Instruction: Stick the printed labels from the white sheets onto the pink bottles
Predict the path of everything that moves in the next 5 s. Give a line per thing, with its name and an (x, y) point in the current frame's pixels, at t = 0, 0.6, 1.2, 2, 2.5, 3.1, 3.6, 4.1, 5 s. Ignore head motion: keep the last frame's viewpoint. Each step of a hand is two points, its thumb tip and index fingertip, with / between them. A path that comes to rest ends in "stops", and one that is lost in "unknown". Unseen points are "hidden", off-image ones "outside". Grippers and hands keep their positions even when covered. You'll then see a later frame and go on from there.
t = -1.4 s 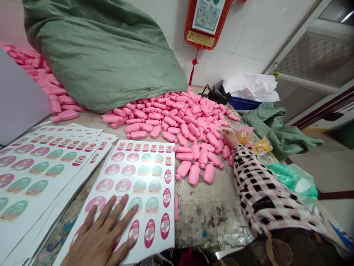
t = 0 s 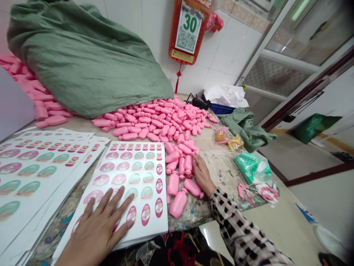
pink plastic bottle: (179, 204) (179, 204) (179, 204) (179, 204) (179, 204) (179, 204) (179, 204) (179, 204) (180, 192)
right hand: (195, 161)/(191, 154) (192, 172)/(189, 161) (200, 169)/(197, 160) unknown

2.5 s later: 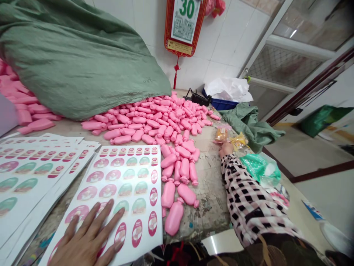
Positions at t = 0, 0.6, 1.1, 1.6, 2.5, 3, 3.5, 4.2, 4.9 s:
pink plastic bottle: (174, 217) (174, 217) (174, 217) (174, 217) (177, 203) (180, 206) (135, 243) (136, 191) (149, 185)
left hand: (115, 243)/(123, 214) (114, 242)/(124, 213) (113, 240)/(124, 214) (116, 245)/(125, 213) (118, 246)/(122, 213) outside/(130, 236) (142, 248)/(146, 228) (147, 196)/(143, 192) (154, 191)/(154, 180)

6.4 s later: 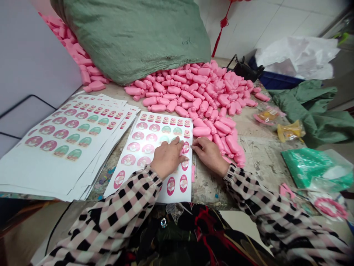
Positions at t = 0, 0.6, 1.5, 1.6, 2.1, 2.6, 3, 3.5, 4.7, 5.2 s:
pink plastic bottle: hidden hidden (181, 149) (180, 149) (169, 153) (170, 160) (170, 162) (171, 169) (162, 195) (78, 235)
oval pink label: (186, 147) (186, 147) (186, 147) (185, 147) (187, 147) (171, 161) (171, 162) (172, 169) (163, 203) hidden
left hand: (187, 157)/(184, 142) (186, 158)/(184, 142) (187, 160)/(183, 140) (187, 160)/(183, 140) (169, 137)/(179, 141) (161, 137)/(181, 144) (161, 138)/(182, 144) (174, 149)/(185, 149) (167, 184)/(172, 180) (78, 228)/(68, 222)
right hand: (193, 147)/(193, 147) (193, 145)/(193, 148) (190, 143)/(192, 145) (190, 143)/(192, 146) (193, 145)/(195, 145) (177, 159)/(181, 159) (176, 160)/(181, 160) (177, 163)/(182, 163) (163, 204)/(169, 162) (210, 163)/(211, 157)

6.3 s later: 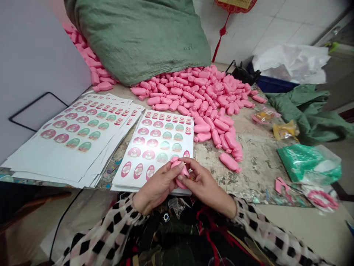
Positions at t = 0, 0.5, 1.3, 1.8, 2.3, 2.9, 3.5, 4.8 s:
pink plastic bottle: (180, 171) (181, 159) (180, 157) (181, 157) (181, 156) (169, 156) (170, 158) (174, 163)
oval pink label: (186, 154) (186, 154) (186, 154) (186, 154) (186, 156) (188, 152) (173, 159) (175, 161)
left hand: (183, 165)/(187, 162) (182, 164)/(182, 159) (183, 164)/(183, 149) (184, 166)/(185, 148) (185, 167)/(187, 148) (174, 141)/(181, 144) (163, 138)/(181, 145) (176, 145)/(182, 147)
right hand: (184, 173)/(181, 158) (197, 154)/(195, 155) (196, 153)/(194, 155) (194, 154)/(195, 157) (192, 155)/(194, 158) (194, 152)/(198, 154) (179, 157)/(184, 160) (176, 162)/(184, 157)

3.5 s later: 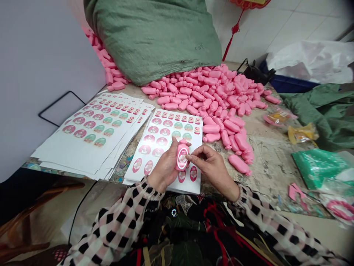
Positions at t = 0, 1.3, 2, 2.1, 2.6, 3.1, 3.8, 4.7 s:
pink plastic bottle: (181, 157) (184, 160) (132, 181) (110, 195) hidden hidden hidden hidden
pink plastic bottle: (238, 164) (238, 164) (237, 159) (237, 161) (189, 182) (179, 173) (185, 172) (188, 172)
oval pink label: (183, 157) (185, 160) (130, 184) hidden hidden hidden hidden hidden
left hand: (174, 136)/(190, 144) (187, 144)/(192, 146) (139, 169)/(139, 161) (121, 187)/(119, 179) (162, 173)/(170, 169) (185, 178)/(183, 173) (187, 180)/(188, 162) (190, 183)/(194, 163)
right hand: (189, 156)/(194, 159) (185, 161)/(194, 156) (233, 160)/(235, 156) (237, 165)/(241, 159) (201, 188)/(190, 172) (207, 172)/(205, 172) (203, 170)/(202, 172) (200, 171)/(203, 175)

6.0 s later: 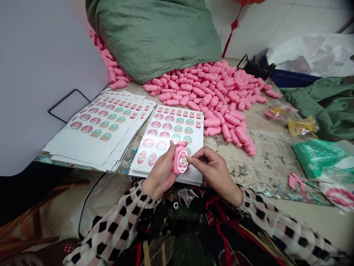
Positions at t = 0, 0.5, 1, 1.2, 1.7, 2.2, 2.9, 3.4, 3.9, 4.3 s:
pink plastic bottle: (213, 131) (213, 131) (213, 131) (213, 131) (213, 131) (214, 130) (170, 166) (177, 168) stops
left hand: (173, 142)/(187, 144) (172, 142)/(187, 144) (184, 151)/(184, 145) (191, 166)/(187, 152) unknown
right hand: (191, 159)/(193, 162) (188, 159)/(191, 161) (195, 157)/(200, 158) (190, 158)/(195, 156) (217, 139)/(211, 134) (212, 136)/(209, 128) (196, 160)/(192, 159) (193, 161)/(193, 163) stops

